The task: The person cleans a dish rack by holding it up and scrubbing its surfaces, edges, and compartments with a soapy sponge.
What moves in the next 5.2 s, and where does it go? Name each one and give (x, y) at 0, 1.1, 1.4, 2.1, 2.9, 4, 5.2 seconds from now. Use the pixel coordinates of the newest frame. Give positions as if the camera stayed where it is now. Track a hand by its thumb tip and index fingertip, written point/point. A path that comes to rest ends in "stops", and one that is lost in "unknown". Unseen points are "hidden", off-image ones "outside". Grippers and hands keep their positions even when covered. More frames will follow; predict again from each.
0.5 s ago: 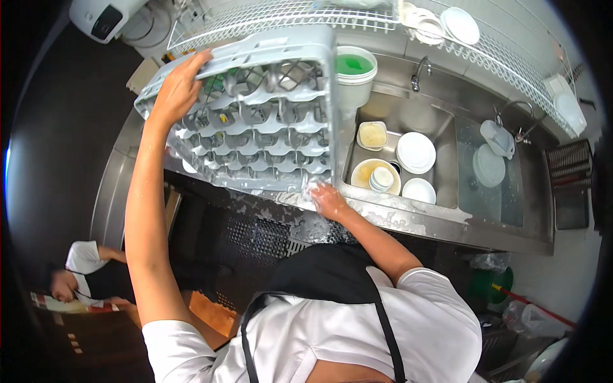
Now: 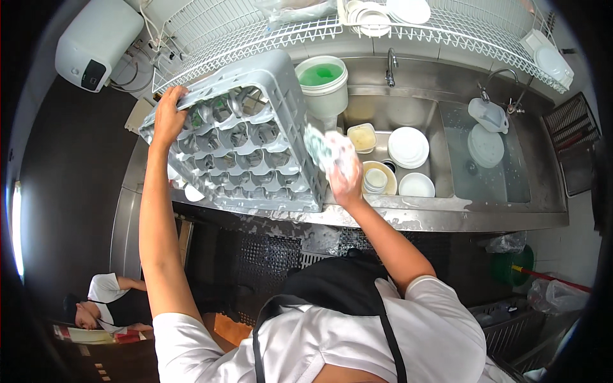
gray plastic dish rack: (239, 139) (225, 156) (233, 153) (253, 134) (254, 123) (247, 138) (246, 140)
soapy sponge: (326, 150) (303, 126) (301, 133) (312, 125) (300, 125) (307, 99) (291, 115)
left hand: (182, 109)/(185, 92) (213, 100)/(208, 84) (236, 69)/(229, 64) (267, 63)/(246, 61) (273, 65)/(254, 60) (275, 63)/(254, 62) (282, 63)/(258, 59)
right hand: (328, 161)/(328, 141) (293, 137)/(293, 115) (291, 146)/(291, 121) (317, 138)/(311, 114) (291, 126)/(294, 106) (300, 99)/(305, 84) (294, 130)/(284, 111)

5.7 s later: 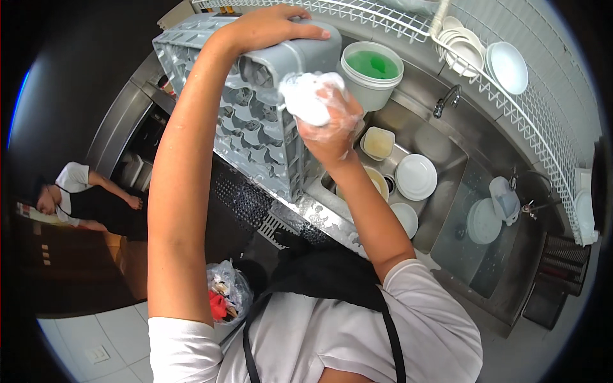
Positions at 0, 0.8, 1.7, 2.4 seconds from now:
soapy sponge: (310, 97) (309, 65) (350, 165) hidden
left hand: (324, 38)/(302, 17) (318, 34)/(303, 17) (322, 24)/(312, 21) (212, 17)/(208, 9)
right hand: (302, 103)/(315, 84) (288, 86)/(309, 56) (362, 162)/(358, 160) (393, 87)/(383, 81)

